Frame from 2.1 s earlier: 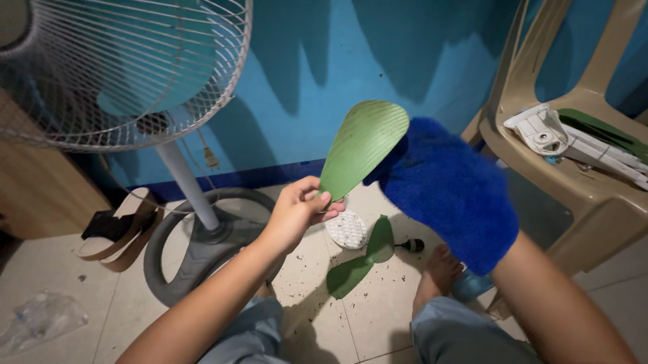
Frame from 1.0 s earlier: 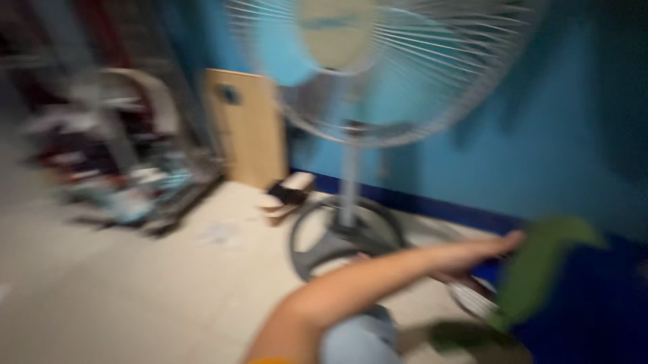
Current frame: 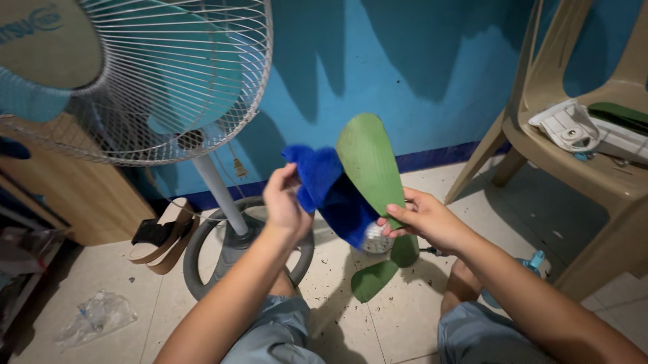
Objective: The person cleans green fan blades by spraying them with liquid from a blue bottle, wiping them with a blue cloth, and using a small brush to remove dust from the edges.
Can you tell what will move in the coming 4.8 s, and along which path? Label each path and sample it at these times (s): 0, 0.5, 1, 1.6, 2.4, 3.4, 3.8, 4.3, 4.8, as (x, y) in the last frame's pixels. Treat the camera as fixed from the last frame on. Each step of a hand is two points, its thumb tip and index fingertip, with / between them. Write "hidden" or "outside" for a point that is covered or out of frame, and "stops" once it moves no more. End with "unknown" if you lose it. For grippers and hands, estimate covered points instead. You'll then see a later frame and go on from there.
green fan blade: (372, 167) (367, 181) (341, 183) (356, 193) (368, 184) (384, 209) stops
blue cloth: (332, 192) (322, 191) (348, 219) (343, 225) (353, 211) (369, 233) (369, 235) (373, 241) (366, 234)
blue spray bottle: (516, 275) (516, 275) (516, 275) (518, 279) (494, 206) (426, 269) (429, 273) (438, 275) (452, 257)
left hand: (298, 166)/(313, 158) (345, 186)/(329, 155) (321, 178)/(333, 172) (326, 181)/(343, 181) (345, 196)/(350, 171) (362, 231)/(372, 188) (360, 234)/(376, 193) (357, 234)/(377, 197) (352, 221)/(361, 189)
right hand: (389, 206)/(378, 199) (382, 215)/(370, 215) (480, 212)/(476, 207) (514, 267)/(551, 245) (496, 183)/(491, 159) (405, 206)/(395, 221) (405, 208)/(397, 228) (408, 208)/(399, 227) (438, 201)/(427, 208)

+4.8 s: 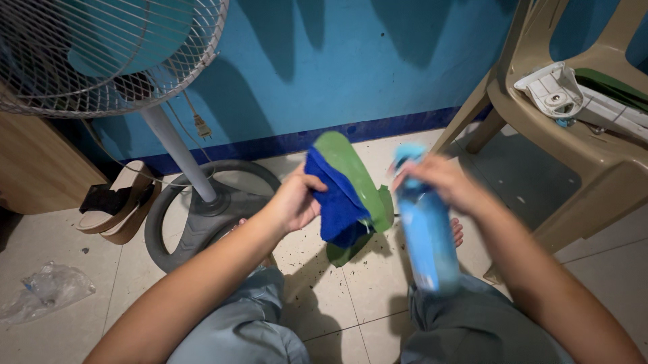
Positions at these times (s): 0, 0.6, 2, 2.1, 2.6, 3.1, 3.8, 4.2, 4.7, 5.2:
green fan blade: (356, 177) (344, 167) (365, 143) (358, 142) (360, 154) (362, 176) (371, 108) (373, 182) (373, 131) (366, 106)
blue cloth: (337, 200) (319, 192) (339, 192) (340, 181) (290, 148) (323, 131) (346, 153) (327, 134) (282, 149) (352, 198)
blue spray bottle: (425, 222) (472, 236) (469, 252) stops
left hand: (322, 187)/(332, 152) (307, 155)/(321, 156) (365, 189)/(327, 122) (369, 189)/(323, 121) (345, 151)/(340, 123) (354, 151)/(350, 145) (380, 190)/(387, 153) (359, 154)/(353, 111) (232, 113)/(269, 103) (360, 186)/(347, 131)
right hand: (413, 164)/(401, 172) (479, 212)/(501, 209) (365, 200)/(351, 178) (366, 217)/(346, 182) (361, 227)/(337, 193) (368, 229)/(345, 199) (373, 210)/(361, 191) (373, 228)/(350, 174) (375, 203)/(354, 165) (364, 195)/(350, 193)

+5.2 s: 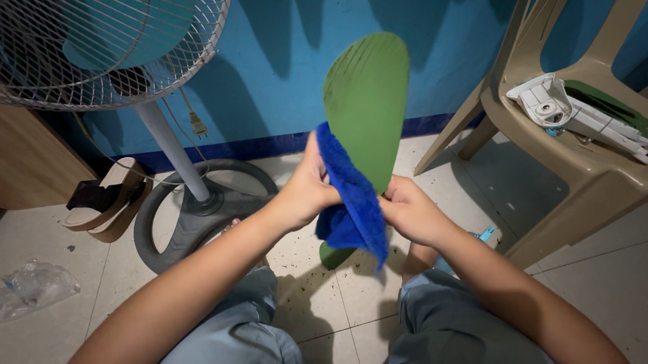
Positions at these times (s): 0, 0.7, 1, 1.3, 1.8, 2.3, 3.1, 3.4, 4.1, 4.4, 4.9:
green fan blade: (368, 109) (309, 100) (349, 106) (353, 105) (336, 106) (367, 116) (425, 109) (421, 109) (406, 92) (401, 89) (391, 107)
blue cloth: (351, 199) (339, 185) (355, 192) (347, 197) (371, 205) (353, 205) (370, 196) (375, 196) (399, 191) (396, 187) (379, 196)
left hand: (360, 188)/(348, 133) (297, 124)/(322, 127) (352, 164)/(357, 141) (330, 145)/(336, 145) (330, 161)/(325, 124) (334, 150)/(335, 141) (343, 159)/(353, 150) (356, 177)/(365, 160) (350, 165)/(355, 151) (357, 170)/(359, 138) (369, 182)/(369, 157)
right hand: (363, 197)/(349, 195) (357, 205)/(371, 148) (354, 204)/(351, 173) (364, 212)/(351, 198) (392, 167)/(372, 166) (379, 166)/(354, 168) (414, 147)/(407, 135) (406, 158)/(397, 150) (445, 145)/(415, 136) (436, 148)/(405, 133) (393, 170)/(387, 154)

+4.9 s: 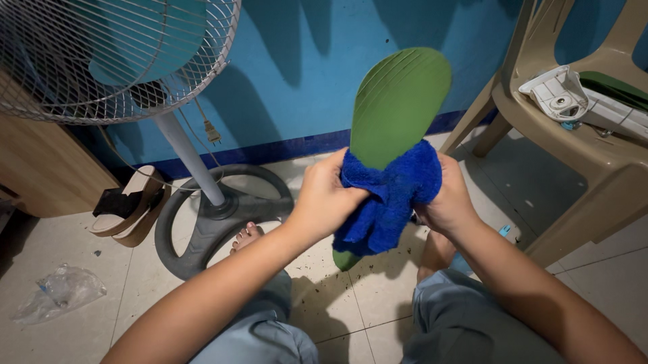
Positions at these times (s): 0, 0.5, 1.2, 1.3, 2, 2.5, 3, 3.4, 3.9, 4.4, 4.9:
green fan blade: (397, 109) (383, 113) (364, 112) (364, 112) (410, 112) (346, 119) (351, 133) (358, 139) (350, 116) (358, 143) (361, 109)
blue cloth: (388, 197) (378, 206) (394, 202) (389, 200) (354, 184) (338, 172) (326, 168) (335, 182) (348, 178) (325, 169) (358, 177)
left hand: (377, 183)/(376, 159) (355, 171)/(364, 166) (344, 181)/(360, 156) (343, 182)/(358, 154) (342, 162)/(353, 154) (345, 163)/(339, 138) (312, 135)/(319, 132) (316, 142)/(324, 136) (344, 163)/(351, 153) (315, 140)/(319, 128) (355, 157)/(362, 143)
right hand: (402, 171)/(395, 156) (395, 176)/(389, 164) (440, 144)/(407, 144) (430, 155)/(406, 154) (400, 155)/(386, 151) (375, 175)/(370, 186) (374, 193)/(380, 205) (387, 195)/(386, 207) (381, 177)/(376, 190) (382, 200)/(382, 214) (388, 170)/(379, 186)

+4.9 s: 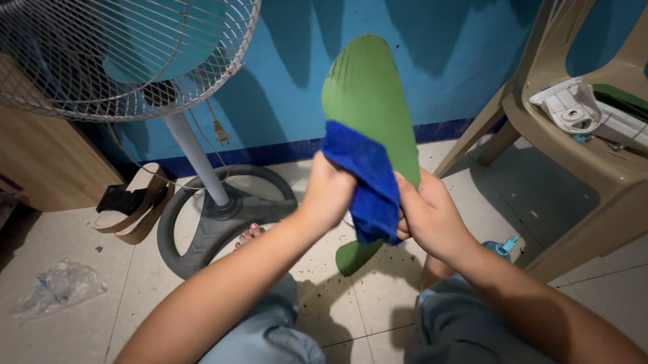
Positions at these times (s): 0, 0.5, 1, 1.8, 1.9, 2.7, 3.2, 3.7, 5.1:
green fan blade: (373, 111) (358, 144) (392, 114) (374, 107) (364, 108) (357, 143) (393, 181) (404, 194) (395, 185)
blue cloth: (367, 180) (291, 156) (317, 186) (375, 197) (373, 192) (312, 185) (346, 191) (336, 212) (345, 198)
left hand: (364, 160)/(371, 146) (291, 133)/(292, 121) (329, 181)/(336, 162) (387, 189)/(385, 150) (378, 175)/(376, 145) (286, 123)/(309, 115) (359, 184)/(362, 149) (351, 151)/(354, 139) (359, 175)/(366, 157)
right hand: (398, 174)/(388, 190) (392, 203)/(372, 207) (413, 198)/(380, 199) (375, 229)/(365, 196) (368, 225)/(361, 201) (393, 204)/(371, 218) (391, 197)/(382, 202) (389, 214)/(384, 222) (388, 197)/(379, 207)

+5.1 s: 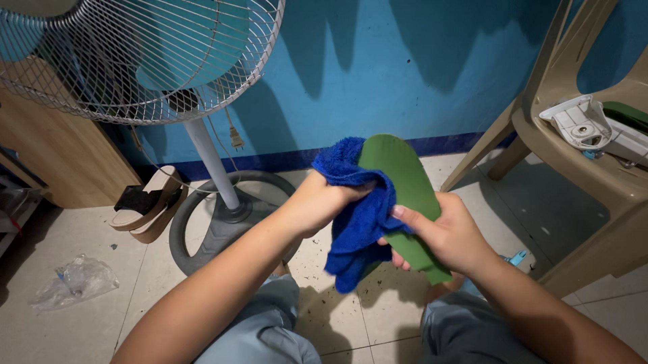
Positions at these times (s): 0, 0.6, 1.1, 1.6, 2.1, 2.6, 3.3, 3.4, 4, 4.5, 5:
green fan blade: (405, 197) (429, 173) (405, 206) (396, 243) (405, 224) (389, 206) (404, 195) (402, 197) (404, 208) (404, 202) (404, 202)
blue cloth: (356, 207) (378, 216) (360, 201) (356, 208) (360, 206) (329, 208) (356, 204) (354, 205) (346, 207) (358, 207) (354, 214)
left hand: (371, 185)/(378, 169) (396, 220)/(408, 181) (380, 213)/(374, 162) (357, 168)/(361, 162) (372, 184)/(370, 168) (331, 157)/(339, 152) (369, 203)/(371, 185) (373, 202)/(373, 183) (357, 170)/(356, 167) (379, 199)/(380, 177) (368, 186)/(371, 173)
right hand: (398, 208)/(389, 217) (426, 194)/(409, 199) (399, 230)/(393, 243) (376, 239)/(371, 242) (378, 234)/(371, 241) (390, 224)/(381, 232) (397, 216)/(390, 226) (396, 216)/(390, 227) (389, 231)/(381, 239) (397, 219)/(392, 230) (394, 221)/(389, 230)

